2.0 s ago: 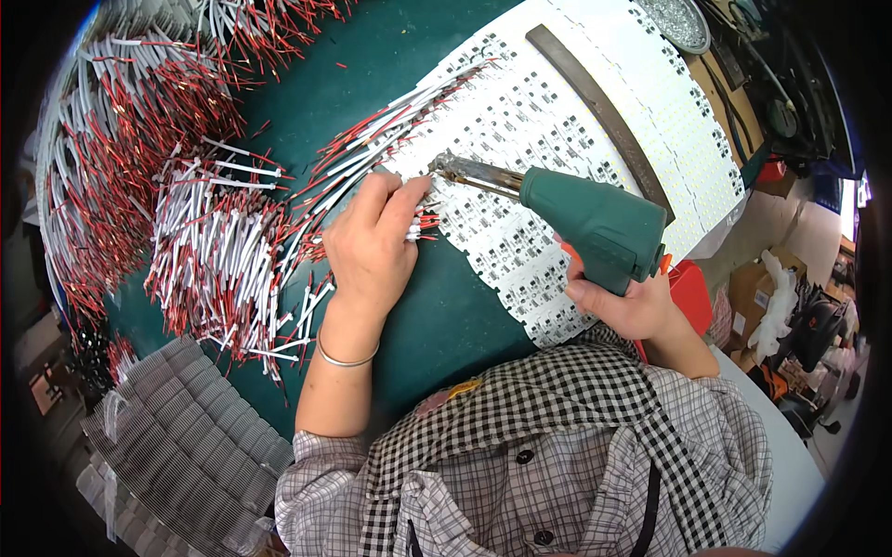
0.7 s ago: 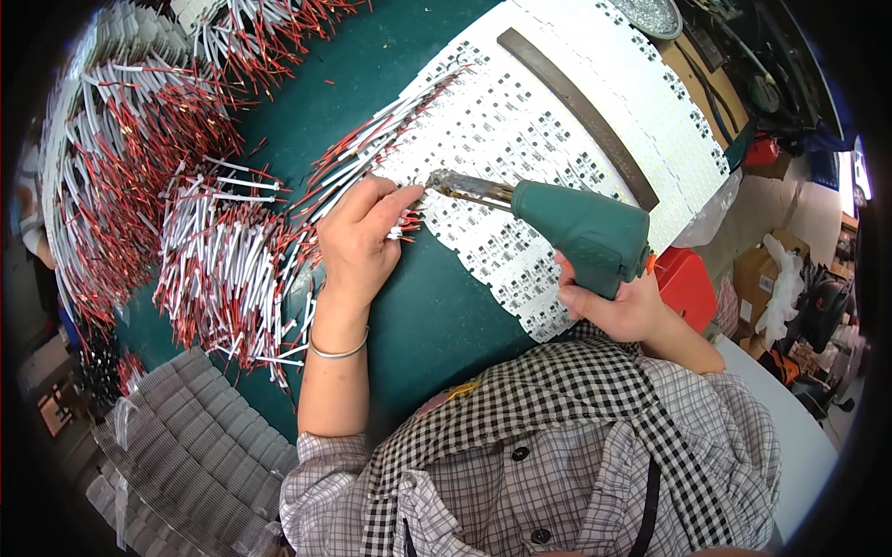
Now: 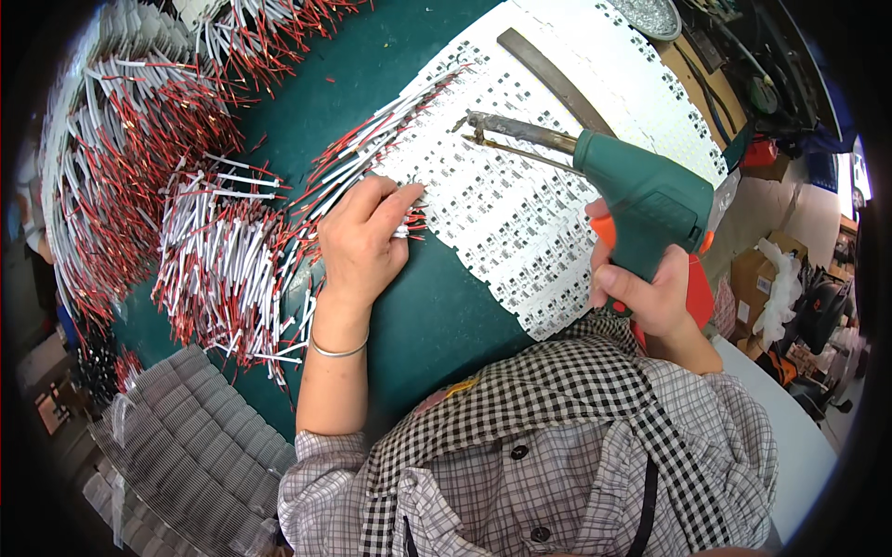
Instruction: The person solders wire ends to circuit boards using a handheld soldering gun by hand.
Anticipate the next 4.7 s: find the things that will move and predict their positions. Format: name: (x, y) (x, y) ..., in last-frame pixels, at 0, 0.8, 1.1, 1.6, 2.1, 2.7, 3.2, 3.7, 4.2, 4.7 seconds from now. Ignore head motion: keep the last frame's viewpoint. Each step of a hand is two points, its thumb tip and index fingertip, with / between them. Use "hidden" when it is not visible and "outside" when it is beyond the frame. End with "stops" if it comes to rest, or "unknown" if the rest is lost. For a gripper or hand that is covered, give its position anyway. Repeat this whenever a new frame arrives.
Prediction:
green soldering gun: (637, 192) (655, 188) (649, 183) (617, 191) (586, 201) (575, 200) (620, 173) (601, 217) (588, 223) (580, 230)
small bunch of red and white wires: (404, 224) (407, 215) (397, 210) (412, 211) (417, 215) (419, 214) (420, 212) (418, 215) (411, 206) (411, 207)
left hand: (391, 216)/(413, 191) (415, 198)/(427, 174) (409, 197)/(420, 169) (383, 214)/(413, 177) (390, 221)/(416, 178) (394, 218)/(417, 177) (392, 216)/(418, 177) (392, 208)/(423, 177) stops
right hand: (597, 271)/(601, 202) (617, 267)/(615, 198) (611, 259)/(608, 191) (594, 273)/(591, 206) (572, 277)/(575, 224) (565, 277)/(565, 237) (595, 251)/(585, 189) (585, 288)/(583, 244) (569, 293)/(571, 250) (561, 300)/(567, 275)

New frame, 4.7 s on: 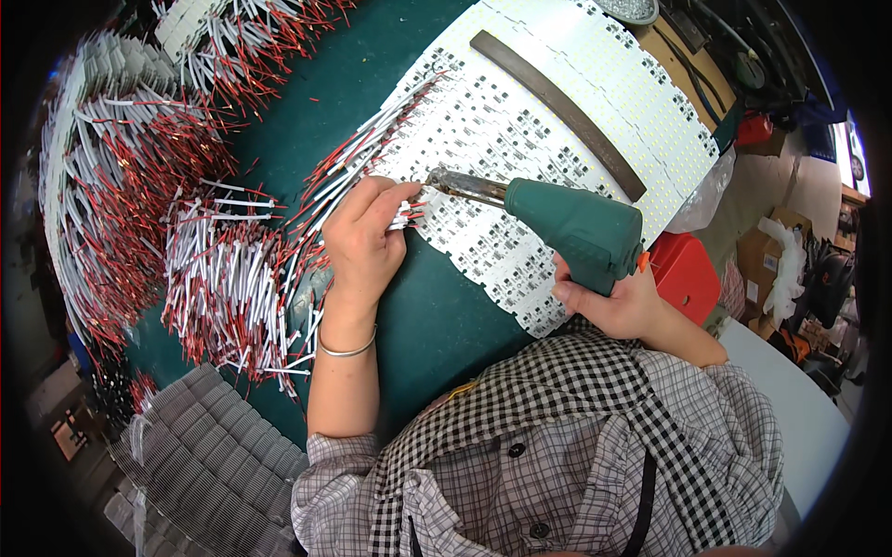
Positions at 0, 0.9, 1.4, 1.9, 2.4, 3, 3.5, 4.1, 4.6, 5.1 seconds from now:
green soldering gun: (570, 226) (595, 204) (639, 179) (642, 166) (587, 144) (586, 141) (592, 134) (579, 137) (583, 144) (572, 155)
small bunch of red and white wires: (403, 216) (398, 214) (354, 205) (331, 218) (462, 272) (515, 318) (525, 314) (523, 313) (518, 314) (513, 310)
left hand: (386, 218)/(411, 187) (389, 209)/(408, 184) (374, 186)/(377, 175) (380, 193)/(372, 167) (441, 254)/(478, 172) (506, 277)/(524, 229) (504, 278)/(530, 230) (498, 280)/(517, 231) (492, 281)/(511, 230) (491, 264)/(509, 227)
right hand: (556, 297)/(561, 271) (574, 280)/(573, 238) (614, 253)/(612, 187) (610, 252)/(606, 175) (551, 244)/(547, 162) (547, 240)/(549, 159) (555, 230)/(560, 201) (541, 224)/(540, 151) (536, 230)/(537, 159) (536, 236)/(542, 222)

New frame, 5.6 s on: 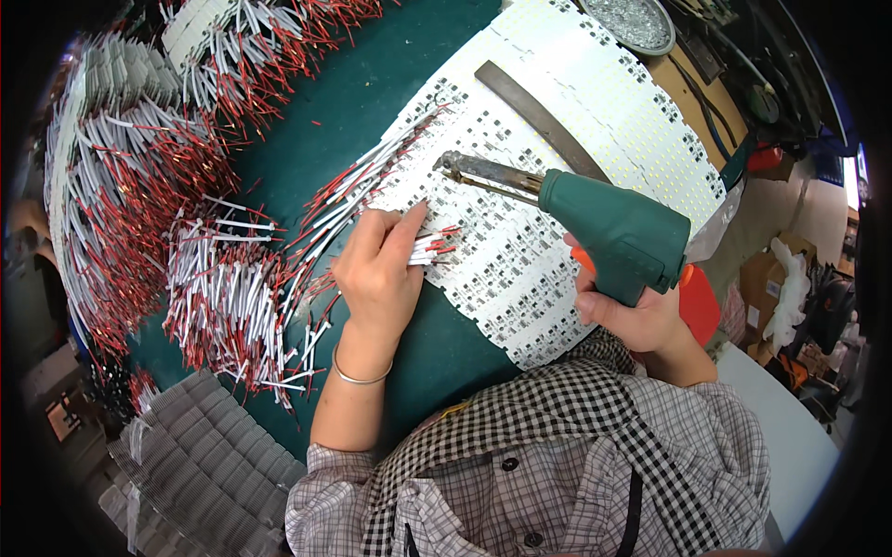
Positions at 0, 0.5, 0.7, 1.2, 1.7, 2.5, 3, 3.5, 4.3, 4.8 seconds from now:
green soldering gun: (608, 226) (590, 232) (587, 232) (593, 229) (624, 230) (584, 257) (670, 210) (771, 205) (601, 201) (608, 173)
small bunch of red and white wires: (425, 248) (427, 244) (429, 244) (430, 244) (417, 243) (419, 244) (426, 243) (337, 287) (239, 358) (463, 311)
left hand: (400, 242)/(418, 207) (399, 243)/(418, 203) (398, 243)/(418, 202) (400, 244)/(418, 203) (399, 230)/(419, 202) (402, 229)/(423, 206) (402, 232)/(424, 208) (345, 248)/(352, 233) (262, 301)/(248, 246) (462, 284)/(491, 253)
right hand: (581, 300)/(582, 233) (571, 302)/(565, 254) (566, 306)/(568, 264) (570, 299)/(566, 253) (594, 308)/(592, 246) (563, 324)/(567, 294) (626, 289)/(631, 219) (706, 274)/(730, 187) (545, 292)/(552, 276) (553, 269)/(555, 243)

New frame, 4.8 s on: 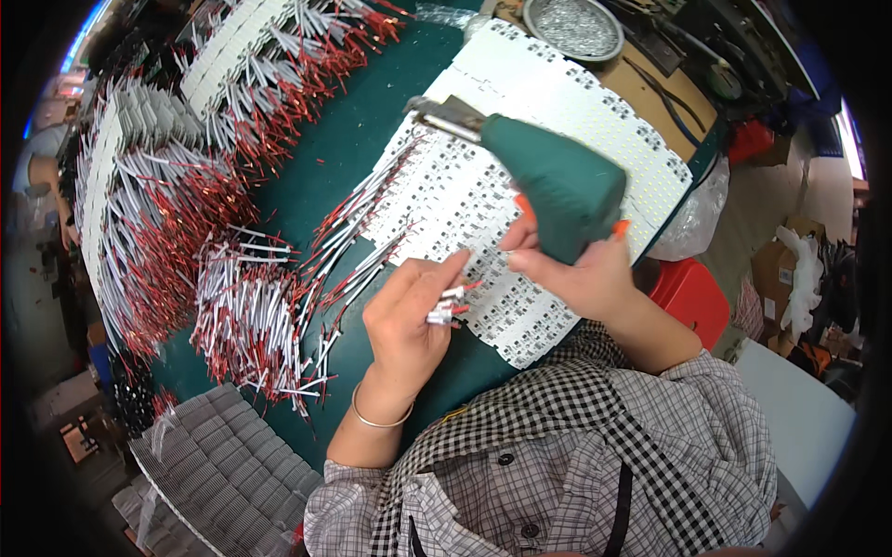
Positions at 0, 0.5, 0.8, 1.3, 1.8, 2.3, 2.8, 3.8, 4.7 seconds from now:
green soldering gun: (552, 173) (607, 190) (589, 206) (561, 218) (581, 203) (593, 225) (560, 245) (620, 200) (605, 210)
small bunch of red and white wires: (445, 306) (421, 248) (413, 244) (426, 246) (423, 246) (398, 239) (404, 244) (413, 242) (416, 235)
left hand: (445, 285)/(462, 254) (395, 257)/(414, 214) (391, 252)/(410, 212) (403, 252)/(416, 214) (394, 254)/(412, 214) (384, 243)/(413, 211) (387, 244)/(415, 215) (391, 242)/(414, 219) (399, 235)/(413, 203)
right hand: (515, 261)/(514, 239) (580, 275)/(578, 203) (568, 290)/(559, 224) (550, 288)/(549, 254) (561, 278)/(553, 230) (577, 296)/(566, 238) (551, 311)/(553, 281) (592, 280)/(593, 210) (585, 287)/(579, 222)

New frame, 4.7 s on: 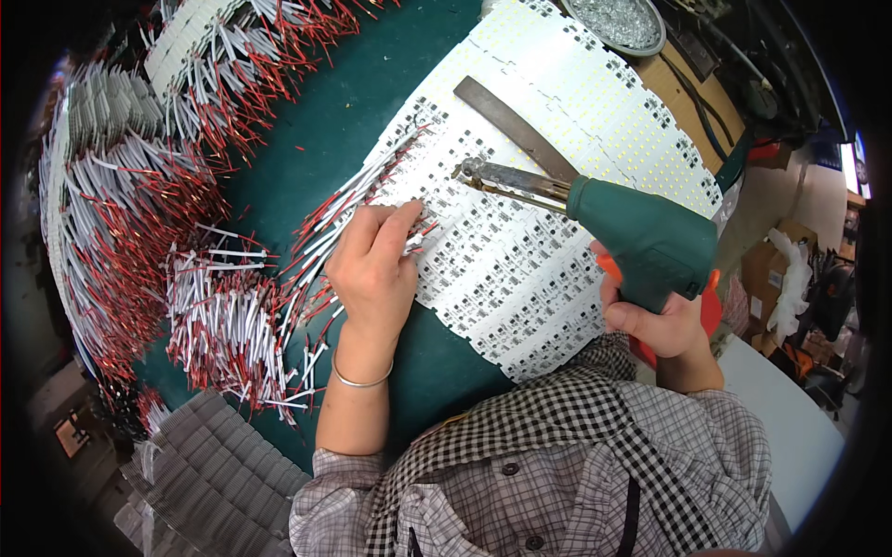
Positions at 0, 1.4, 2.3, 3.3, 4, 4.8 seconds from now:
green soldering gun: (636, 231) (620, 220) (582, 233) (583, 233) (632, 222) (600, 251)
right hand: (605, 314)/(605, 242) (593, 307)/(591, 234) (569, 310)/(570, 272) (568, 313)/(571, 270) (602, 309)/(598, 239) (578, 324)/(580, 282)

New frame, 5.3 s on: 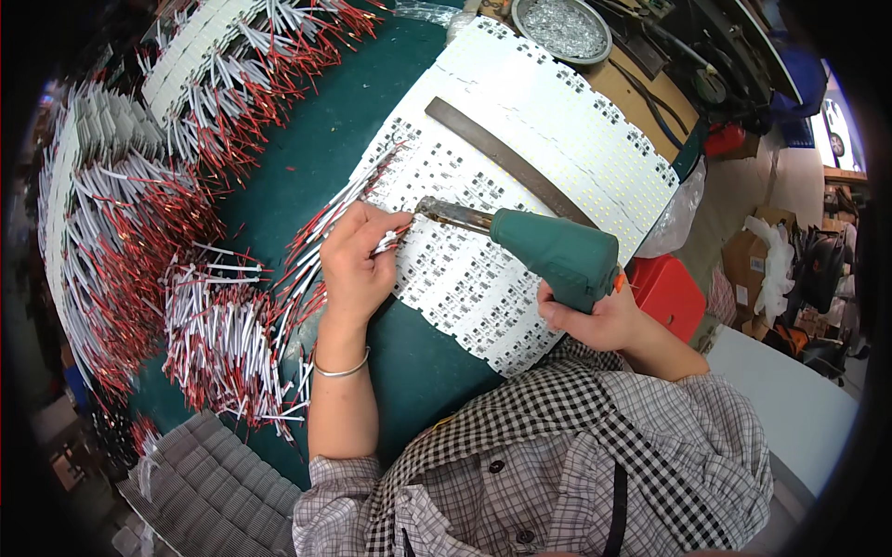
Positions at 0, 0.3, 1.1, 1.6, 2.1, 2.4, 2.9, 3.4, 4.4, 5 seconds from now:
green soldering gun: (552, 253) (616, 208) (652, 208) (626, 210) (589, 212) (572, 212) (562, 216) (589, 202) (582, 202) (590, 229)
small bunch of red and white wires: (387, 241) (389, 242) (317, 251) (381, 245) (414, 241) stops
left hand: (382, 240)/(404, 217) (389, 233)/(404, 216) (339, 235)/(342, 215) (384, 229)/(385, 208) (391, 248)/(405, 205) (394, 243)/(406, 204) (398, 241)/(407, 204) (405, 242)/(407, 205) (389, 247)/(405, 203) (379, 238)/(409, 204)
right hand: (544, 317)/(544, 287) (586, 290)/(575, 231) (616, 288)/(620, 216) (595, 291)/(595, 217) (573, 293)/(561, 230) (564, 282)/(549, 233) (557, 284)/(551, 233) (577, 276)/(568, 227) (569, 274)/(561, 228) (576, 299)/(575, 253)

